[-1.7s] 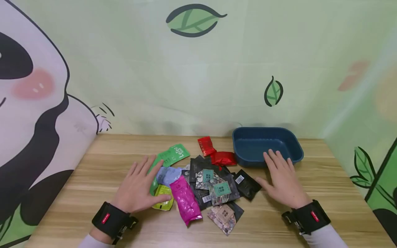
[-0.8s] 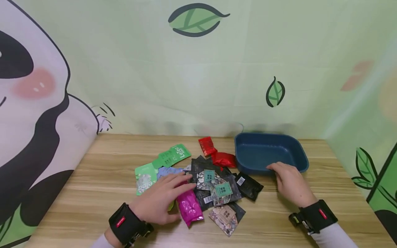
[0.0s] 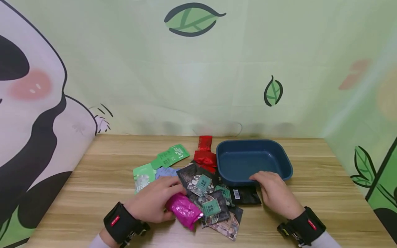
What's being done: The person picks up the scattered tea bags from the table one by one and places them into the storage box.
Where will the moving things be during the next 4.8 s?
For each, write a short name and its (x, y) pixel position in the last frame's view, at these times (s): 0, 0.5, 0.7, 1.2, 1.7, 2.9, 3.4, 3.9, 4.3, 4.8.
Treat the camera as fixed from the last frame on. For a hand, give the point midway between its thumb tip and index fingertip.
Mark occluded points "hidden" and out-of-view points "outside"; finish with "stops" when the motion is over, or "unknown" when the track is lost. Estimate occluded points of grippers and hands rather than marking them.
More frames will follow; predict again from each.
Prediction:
dark blue storage box: (254, 161) (240, 165) (240, 166) (243, 166) (242, 167) (241, 168) hidden hidden hidden hidden
magenta foil tea packet: (184, 209) (191, 191) (199, 182) (227, 168) (244, 160) (237, 171) stops
red foil tea packet: (205, 158) (205, 158) (205, 158) (205, 158) (205, 158) (205, 158) (205, 158) (197, 162) (197, 162) (196, 155)
left hand: (181, 199) (186, 185) (194, 179) (218, 166) (234, 158) (212, 149) (198, 152) (197, 157) (197, 158) (196, 151)
right hand: (248, 176) (235, 181) (244, 169) (266, 157) (264, 160) (265, 163) unknown

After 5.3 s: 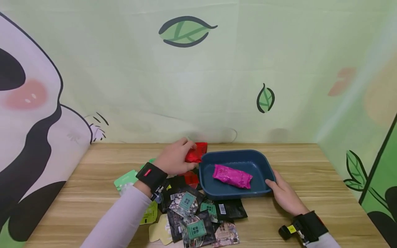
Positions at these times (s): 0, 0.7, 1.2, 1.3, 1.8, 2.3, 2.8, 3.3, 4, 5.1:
red foil tea packet: (194, 156) (221, 175) (226, 187) stops
red foil tea packet: (202, 147) (202, 147) (202, 147) (202, 147) (202, 147) (202, 147) (202, 146) (200, 149) (201, 144) (215, 175)
left hand: (195, 154) (221, 173) (225, 166) (222, 161) (203, 146) (200, 145) (202, 153) (199, 156) (198, 149) (216, 182)

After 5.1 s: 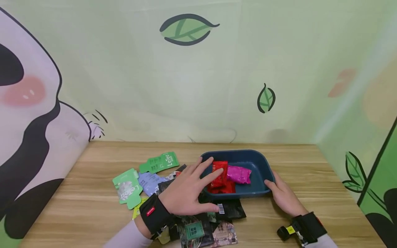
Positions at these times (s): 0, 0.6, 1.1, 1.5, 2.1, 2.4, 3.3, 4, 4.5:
light green and white tea sachet: (128, 187) (128, 187) (128, 187) (134, 187) (150, 177) (175, 172) (221, 173) stops
left hand: (215, 182) (159, 176) (143, 174) (143, 176) (156, 168) (180, 164) (221, 163) (219, 159) (181, 154)

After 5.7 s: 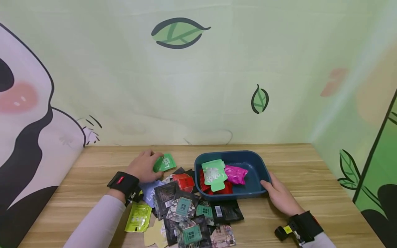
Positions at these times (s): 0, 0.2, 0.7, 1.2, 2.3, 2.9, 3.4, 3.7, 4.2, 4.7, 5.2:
green LeTea sachet: (164, 163) (170, 158) (209, 158) (227, 168) stops
light blue LeTea sachet: (150, 191) (150, 191) (150, 191) (150, 191) (150, 191) (146, 195) (141, 192) (138, 183) (171, 167) (211, 163) (224, 163)
left hand: (165, 159) (169, 155) (203, 154) (224, 156) (161, 179) (153, 190) (143, 189) (138, 181) (167, 166) (204, 162) (218, 157)

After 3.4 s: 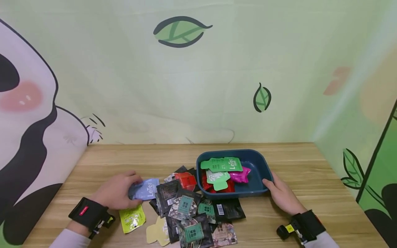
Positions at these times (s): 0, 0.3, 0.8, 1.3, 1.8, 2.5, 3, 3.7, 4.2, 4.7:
light blue LeTea sachet: (144, 189) (141, 181) (174, 165) (213, 162) (227, 161) (223, 163) stops
yellow-green foil tea packet: (132, 218) (132, 218) (132, 218) (132, 218) (132, 218) (132, 218) (132, 218) (134, 220) (133, 219) (135, 210)
left hand: (146, 187) (141, 179) (170, 164) (206, 160) (220, 156) (174, 173) (153, 201) (144, 213) (141, 214) (140, 205)

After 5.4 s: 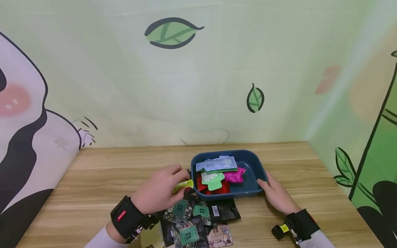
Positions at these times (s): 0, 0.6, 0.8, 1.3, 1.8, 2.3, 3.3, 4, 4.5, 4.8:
yellow-green foil tea packet: (184, 185) (207, 178) (202, 181) stops
dark patterned tea sachet with teal label: (179, 209) (179, 209) (179, 209) (179, 209) (179, 209) (178, 211) (179, 212) (186, 191) (228, 179) (237, 179)
left hand: (186, 180) (209, 174) (209, 172) (183, 189) (182, 199) (185, 207) (185, 205) (191, 183) (227, 173) (235, 167)

